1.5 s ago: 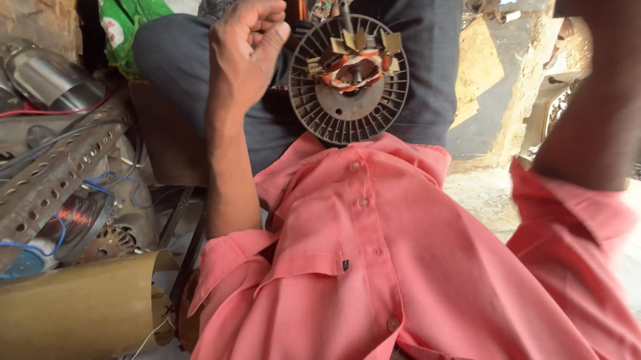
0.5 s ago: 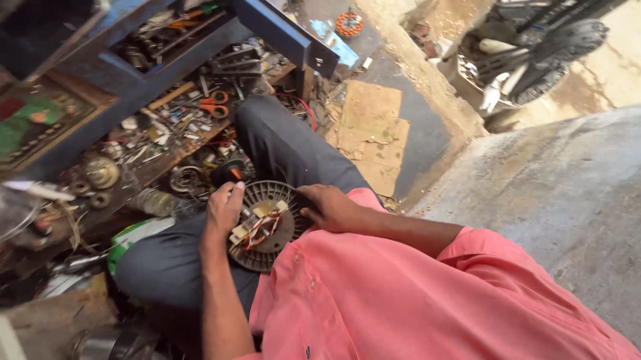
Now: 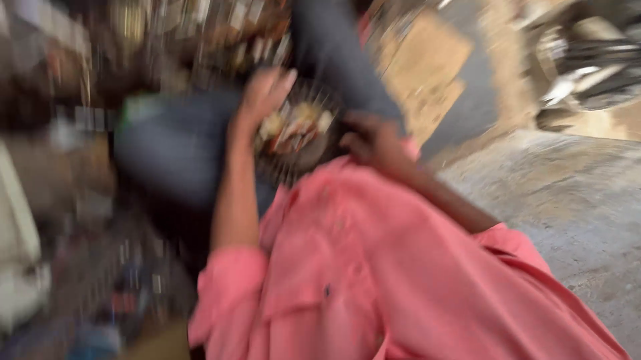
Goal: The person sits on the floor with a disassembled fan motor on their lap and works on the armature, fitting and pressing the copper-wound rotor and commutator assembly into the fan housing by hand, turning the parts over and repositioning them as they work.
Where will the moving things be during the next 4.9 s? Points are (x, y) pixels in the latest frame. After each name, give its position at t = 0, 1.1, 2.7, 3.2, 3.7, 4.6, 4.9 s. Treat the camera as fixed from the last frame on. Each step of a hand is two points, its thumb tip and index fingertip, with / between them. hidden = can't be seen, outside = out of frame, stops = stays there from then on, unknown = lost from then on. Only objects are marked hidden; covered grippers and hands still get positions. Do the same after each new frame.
copper-wound fan motor with round slotted housing: (297, 133) (297, 126) (281, 121) (294, 126) (297, 126) (293, 117) (292, 120)
left hand: (295, 73)/(285, 82) (245, 87)/(246, 103) (296, 114)/(286, 102) (279, 88)/(281, 83) (294, 80)/(281, 74) (304, 138)/(309, 132) (306, 124)/(308, 117)
right hand: (346, 139)/(345, 120) (337, 110)/(339, 105) (340, 122)/(336, 119) (339, 142)/(339, 134) (311, 72)/(311, 67) (529, 19)/outside (418, 94)/(421, 35)

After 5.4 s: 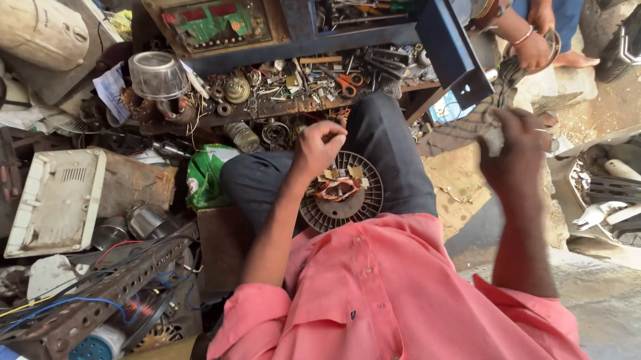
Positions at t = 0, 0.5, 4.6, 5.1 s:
left hand: (344, 136)/(344, 132) (330, 112)/(329, 100) (342, 149)/(346, 140) (347, 162)/(345, 154)
right hand: (472, 142)/(481, 118) (357, 166)/(348, 155) (389, 227)/(385, 222) (373, 183)/(380, 183)

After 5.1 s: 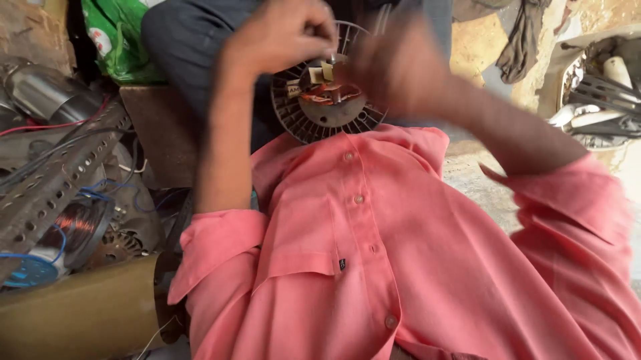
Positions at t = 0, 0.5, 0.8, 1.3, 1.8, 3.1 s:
left hand: (338, 39)/(337, 26) (348, 27)/(336, 20) (345, 79)/(344, 63) (345, 30)/(345, 23) (352, 93)/(358, 66) (344, 89)/(358, 73)
right hand: (365, 70)/(374, 71) (369, 22)/(372, 23) (388, 94)/(384, 88) (366, 110)/(368, 108) (363, 2)/outside outside

